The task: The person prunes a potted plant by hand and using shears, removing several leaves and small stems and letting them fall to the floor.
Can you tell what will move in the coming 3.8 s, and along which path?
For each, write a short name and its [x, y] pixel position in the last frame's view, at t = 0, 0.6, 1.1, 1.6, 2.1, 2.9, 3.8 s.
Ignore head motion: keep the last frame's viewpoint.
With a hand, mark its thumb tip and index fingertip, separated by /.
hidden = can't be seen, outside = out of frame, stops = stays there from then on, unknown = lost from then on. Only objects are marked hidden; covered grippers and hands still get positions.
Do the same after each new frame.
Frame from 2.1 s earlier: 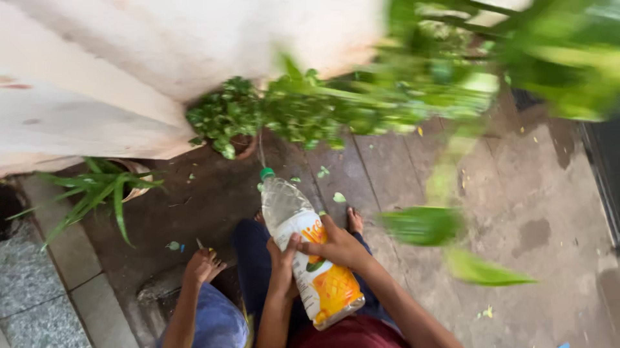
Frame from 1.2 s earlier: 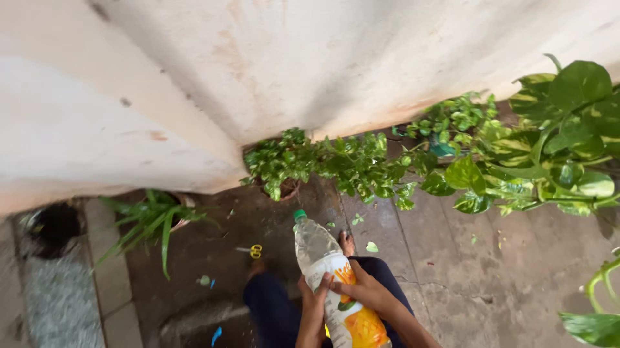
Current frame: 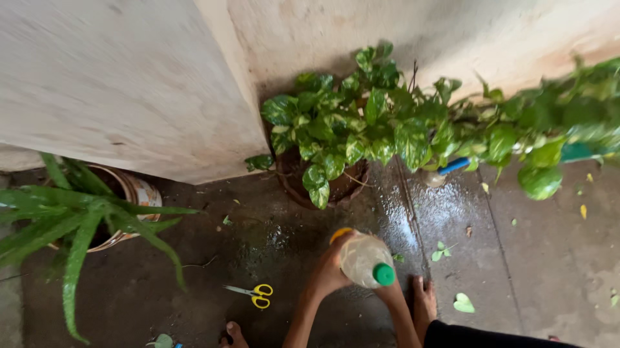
plastic bottle with green cap: [364, 259] [335, 248] [324, 243] stops
yellow-handled scissors: [253, 294] [253, 294] [253, 294] [279, 308] [331, 294] [369, 213] [366, 227]
left hand: [362, 281]/[353, 233] [330, 265]/[317, 243] [282, 288]/[267, 272] [285, 295]/[279, 290] [320, 273]/[319, 270] [358, 200]/[353, 188] [302, 204]/[301, 192]
right hand: [364, 267]/[367, 247] [336, 262]/[340, 245] [327, 281]/[331, 271] [321, 272]/[325, 262] [324, 267]/[327, 267] [368, 216]/[366, 201] [344, 220]/[348, 209]

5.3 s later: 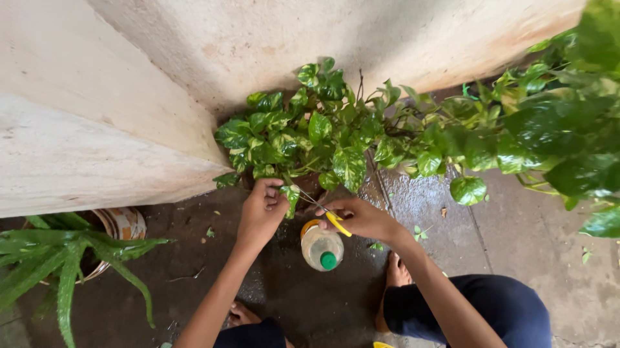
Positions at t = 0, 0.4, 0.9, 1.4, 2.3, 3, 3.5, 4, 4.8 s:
yellow-handled scissors: [327, 214] [329, 210] [322, 207] [319, 197] [333, 203] [339, 210] [346, 219] [336, 215] [309, 198]
small leaf scrap with stem: hidden hidden hidden [276, 193] [203, 161] [254, 257] stops
left hand: [286, 198]/[280, 184] [283, 195]/[282, 188] [283, 194]/[286, 191] [282, 200]/[284, 198] [212, 192]/[195, 166] [280, 201]/[278, 193] [291, 200]/[273, 193] [286, 198]/[284, 188] [284, 198]/[280, 193]
right hand: [321, 226]/[318, 215] [325, 224]/[317, 214] [315, 220]/[308, 215] [312, 207]/[306, 205] [324, 216]/[323, 214] [336, 224]/[330, 214] [342, 235]/[343, 223] [327, 225]/[333, 212] [301, 207]/[309, 205]

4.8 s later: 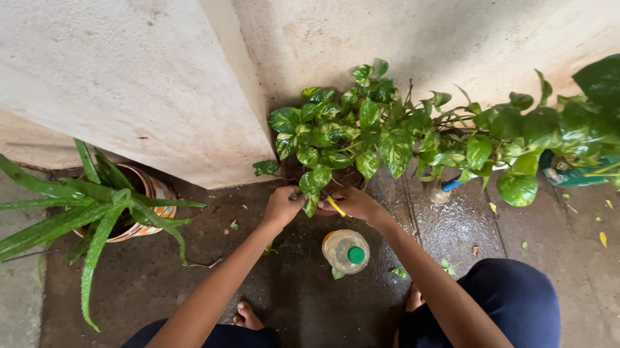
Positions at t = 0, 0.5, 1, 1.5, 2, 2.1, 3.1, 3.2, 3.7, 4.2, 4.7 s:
yellow-handled scissors: [329, 199] [341, 204] [354, 207] [354, 214] [341, 197] [341, 194] stops
long variegated pothos leaf: [311, 203] [287, 199] [274, 183] [267, 192] [259, 202] stops
left hand: [305, 197]/[302, 193] [282, 197]/[282, 192] [269, 178]/[267, 170] [267, 187]/[258, 173] [309, 174]/[304, 165] [310, 174]/[303, 165] [304, 183]/[301, 175] stops
right hand: [321, 205]/[328, 208] [331, 214]/[345, 217] [345, 219]/[352, 215] [345, 224]/[356, 222] [328, 210]/[334, 211] [328, 207]/[336, 207] [337, 203]/[346, 202] [336, 204]/[346, 205] stops

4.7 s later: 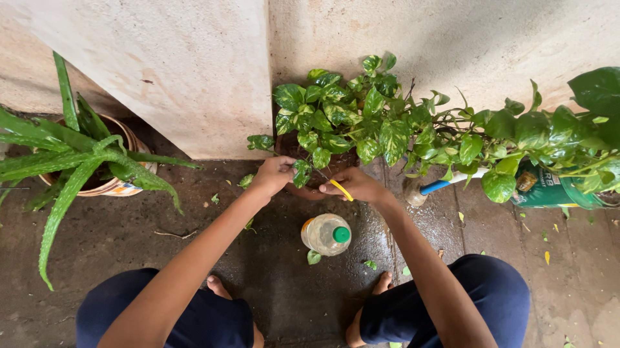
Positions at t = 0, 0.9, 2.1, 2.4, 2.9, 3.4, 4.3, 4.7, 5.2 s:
yellow-handled scissors: [332, 181] [331, 186] [358, 182] [355, 181] [347, 186] [349, 186] [337, 182] stops
dark green pothos leaf: [301, 173] [287, 172] [250, 183] stops
small green pothos leaf: [321, 158] [321, 158] [321, 158] [316, 169] [311, 171] [307, 172] [310, 174] [308, 184] [296, 184]
left hand: [296, 171]/[295, 162] [284, 169]/[278, 160] [310, 163]/[316, 156] [311, 169]/[311, 164] [305, 171]/[300, 164] [303, 174]/[299, 165] [305, 174]/[301, 165] [302, 185]/[299, 177] [293, 181]/[290, 174]
right hand: [321, 189]/[332, 198] [320, 196]/[331, 202] [351, 194]/[352, 194] [345, 191]/[360, 198] [338, 197]/[336, 192] [341, 197]/[336, 193] [328, 192]/[327, 192] [327, 193]/[328, 193] [332, 194]/[332, 195]

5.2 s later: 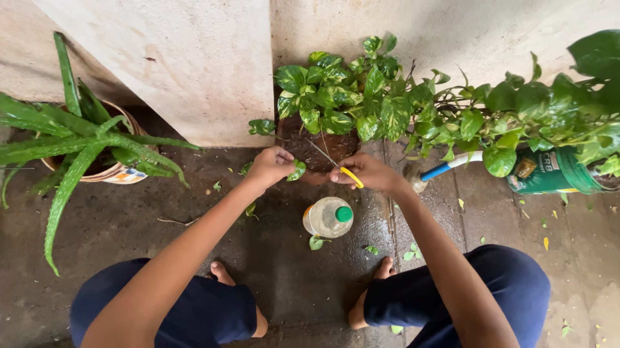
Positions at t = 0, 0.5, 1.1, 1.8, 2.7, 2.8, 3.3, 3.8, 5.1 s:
yellow-handled scissors: [342, 169] [362, 164] [385, 147] [379, 161] [363, 179] [362, 177] [358, 177] [357, 180] [430, 142]
small green pothos leaf: [296, 170] [285, 170] [271, 169] stops
small light green pothos leaf: [366, 128] [366, 128] [353, 142] [343, 154] [329, 158] [330, 157] [327, 158] [310, 179] hidden
large variegated pothos leaf: [394, 117] [394, 117] [394, 117] [394, 117] [394, 117] [394, 117] [394, 117] [394, 117] [406, 128]
left hand: [293, 167]/[290, 161] [288, 153]/[285, 150] [349, 138]/[350, 123] [341, 147]/[333, 140] [329, 156]/[326, 155] [329, 155]/[328, 154] [329, 158]/[328, 157] [314, 180]/[308, 177] [395, 106]/[379, 112]
right hand: [333, 179]/[333, 180] [352, 175]/[349, 175] [373, 154]/[372, 154] [371, 166]/[375, 170] [355, 187]/[348, 184] [353, 185]/[346, 183] [346, 183]/[351, 190] [345, 187]/[351, 195] [412, 149]/[405, 145]

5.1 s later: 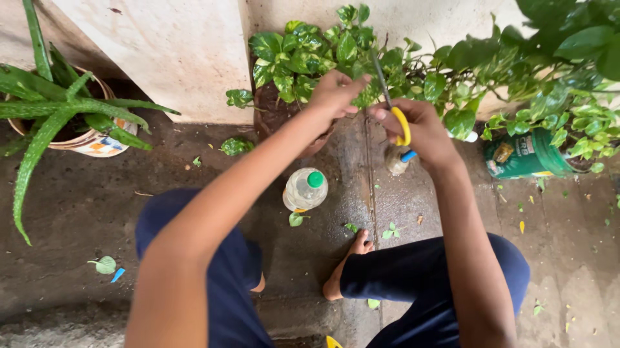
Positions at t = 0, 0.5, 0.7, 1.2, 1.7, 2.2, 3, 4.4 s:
yellow-handled scissors: [393, 109] [391, 123] [374, 135] [355, 142] [346, 146] [343, 146] [330, 144] [301, 145]
large variegated pothos leaf: [366, 92] [348, 114] [330, 129] [318, 134] [309, 151] [269, 149] [251, 174] [251, 174]
rounded green pothos leaf: hidden hidden hidden hidden hidden [283, 92] [280, 91] [272, 111]
left hand: [365, 80]/[351, 89] [337, 130]/[334, 115] [323, 141]/[321, 127] [315, 144]/[316, 137] [304, 159]/[309, 151] [268, 156]/[266, 151] [286, 102]/[270, 93] [264, 123]/[263, 120]
right hand: [376, 116]/[371, 115] [378, 122]/[383, 132] [364, 143]/[365, 140] [346, 153]/[345, 150] [337, 157]/[342, 158] [334, 156]/[337, 158] [319, 153]/[326, 157] [287, 148]/[299, 155]

